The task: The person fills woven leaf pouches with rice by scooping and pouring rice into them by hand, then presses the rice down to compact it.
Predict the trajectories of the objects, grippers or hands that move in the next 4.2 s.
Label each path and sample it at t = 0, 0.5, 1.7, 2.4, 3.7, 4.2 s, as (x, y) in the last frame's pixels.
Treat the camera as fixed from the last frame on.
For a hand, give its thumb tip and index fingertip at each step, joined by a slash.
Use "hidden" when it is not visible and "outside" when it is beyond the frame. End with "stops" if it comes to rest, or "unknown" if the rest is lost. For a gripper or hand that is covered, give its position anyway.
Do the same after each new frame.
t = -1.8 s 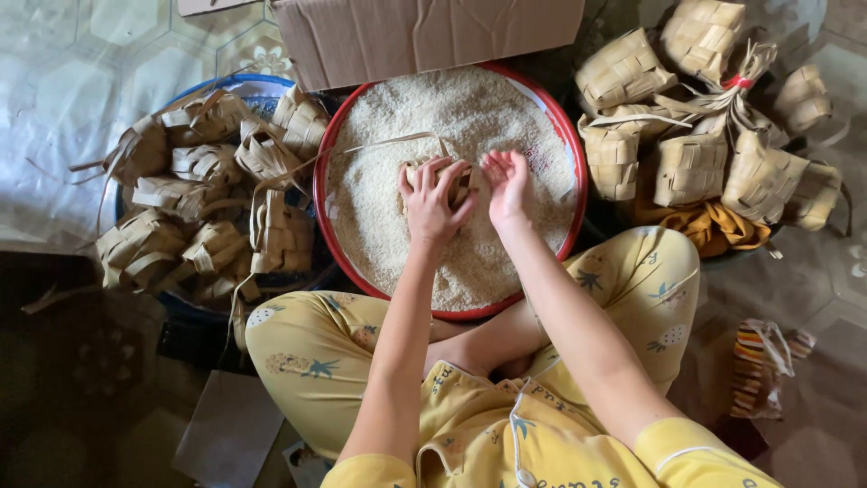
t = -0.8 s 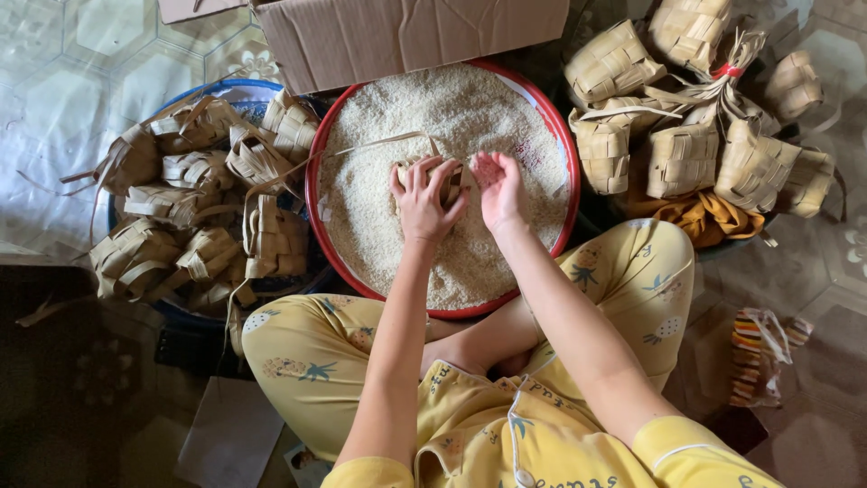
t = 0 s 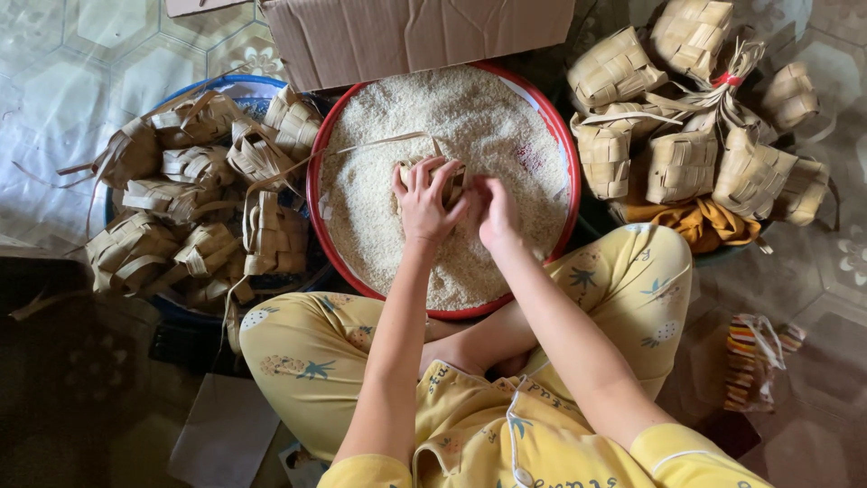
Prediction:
right hand: (484, 180)/(481, 176) (466, 144)/(449, 151) (475, 150)/(470, 146) (490, 167)/(478, 167) (490, 156)/(487, 152) (504, 159)/(497, 158)

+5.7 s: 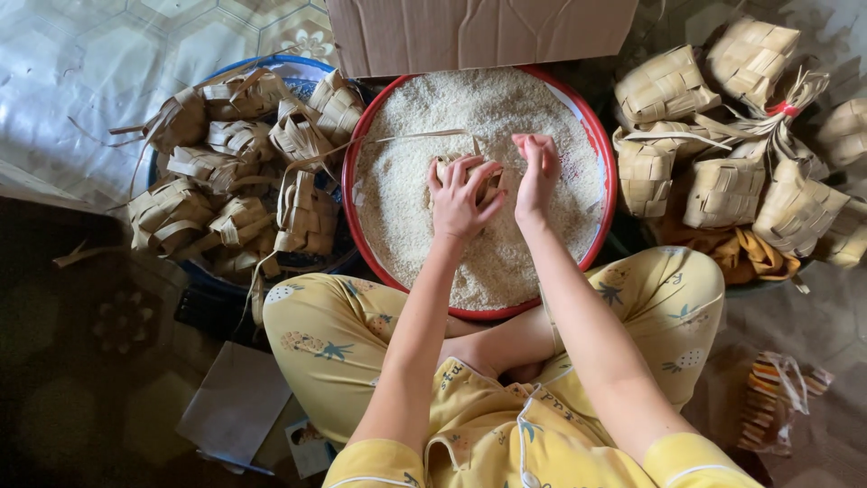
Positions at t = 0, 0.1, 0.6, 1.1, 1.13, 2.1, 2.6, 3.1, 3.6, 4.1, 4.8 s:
left hand: (503, 196)/(496, 164) (503, 194)/(494, 163) (502, 195)/(495, 164) (503, 196)/(497, 165) (503, 196)/(497, 166) (507, 196)/(496, 162) (501, 193)/(491, 161) (378, 167)/(396, 156) (395, 171)/(397, 167) (419, 172)/(406, 162) (427, 173)/(420, 162)
right hand: (529, 135)/(519, 143) (529, 152)/(520, 156) (546, 145)/(532, 146) (514, 159)/(512, 160) (513, 160)/(511, 160) (504, 186)/(511, 184) stops

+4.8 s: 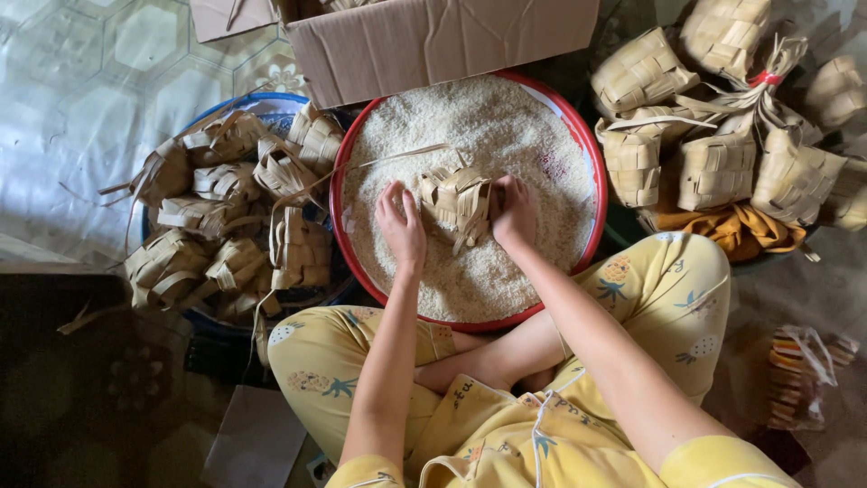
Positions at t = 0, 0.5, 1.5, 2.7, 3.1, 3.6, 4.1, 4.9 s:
left hand: (408, 192)/(400, 182) (399, 195)/(403, 191) (389, 201)/(395, 191) (374, 191)/(379, 180) (384, 200)/(383, 195) (387, 184)/(397, 162) (418, 178)/(432, 151) (387, 199)/(385, 197)

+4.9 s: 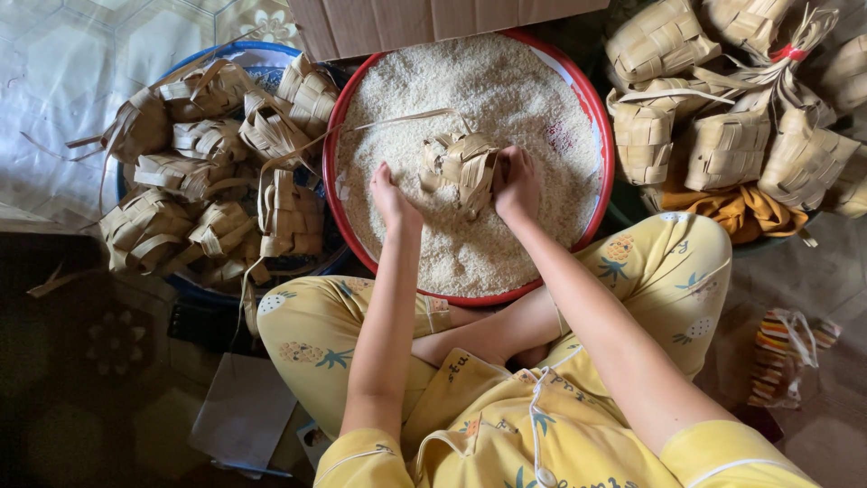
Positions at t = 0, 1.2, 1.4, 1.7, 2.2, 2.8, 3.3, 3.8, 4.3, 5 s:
left hand: (384, 169)/(382, 166) (404, 156)/(403, 140) (433, 149)/(415, 142) (439, 158)/(427, 147) (419, 164)/(425, 147) (447, 189)/(418, 161) (474, 204)/(416, 165) (461, 212)/(414, 164) (402, 213)/(372, 178) (413, 214)/(392, 191)

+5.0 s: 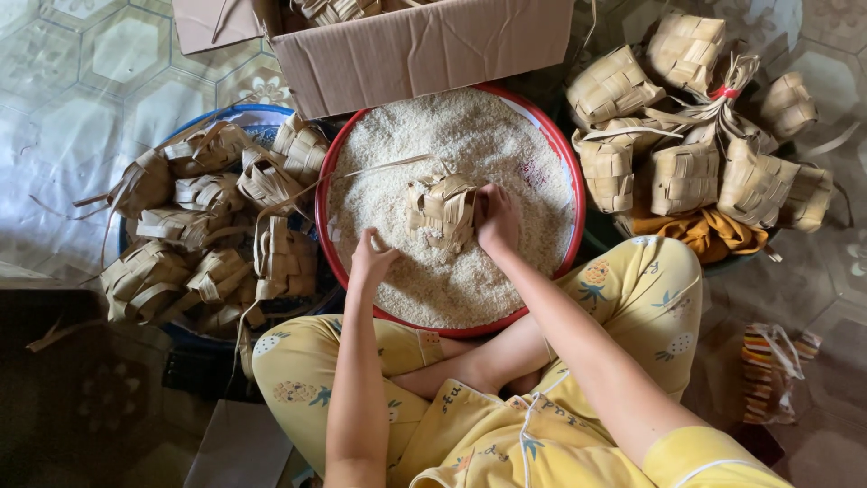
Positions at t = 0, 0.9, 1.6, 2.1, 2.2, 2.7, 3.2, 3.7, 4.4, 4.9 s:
left hand: (401, 253)/(380, 232) (391, 237)/(387, 224) (359, 223)/(381, 220) (374, 220)/(381, 211) (369, 218)/(370, 206) (379, 220)/(363, 199) (377, 214)/(371, 212) (388, 222)/(369, 208) (377, 220)/(368, 210) (346, 228)/(355, 221)

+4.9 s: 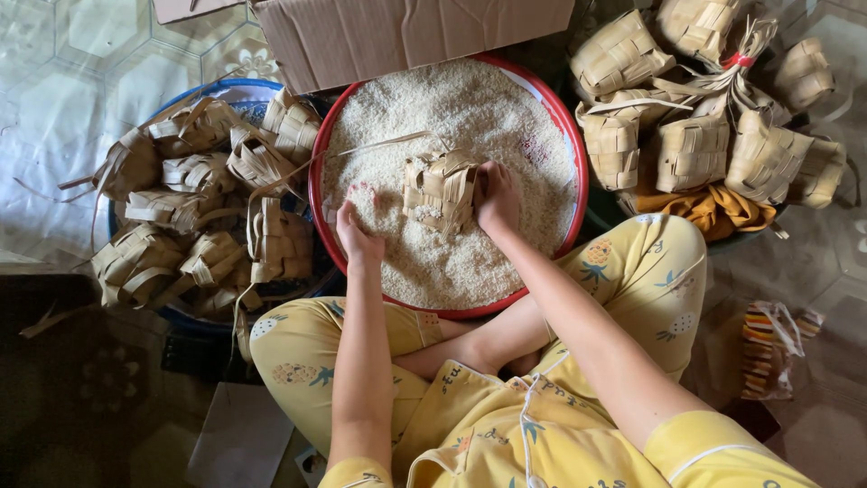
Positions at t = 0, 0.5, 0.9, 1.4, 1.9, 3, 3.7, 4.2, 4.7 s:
left hand: (343, 208)/(352, 201) (333, 205)/(341, 189) (356, 208)/(339, 189) (357, 199)/(344, 190) (338, 200)/(346, 194) (368, 203)/(359, 180) (384, 197)/(375, 190) (387, 190)/(381, 197) (385, 182)/(379, 196)

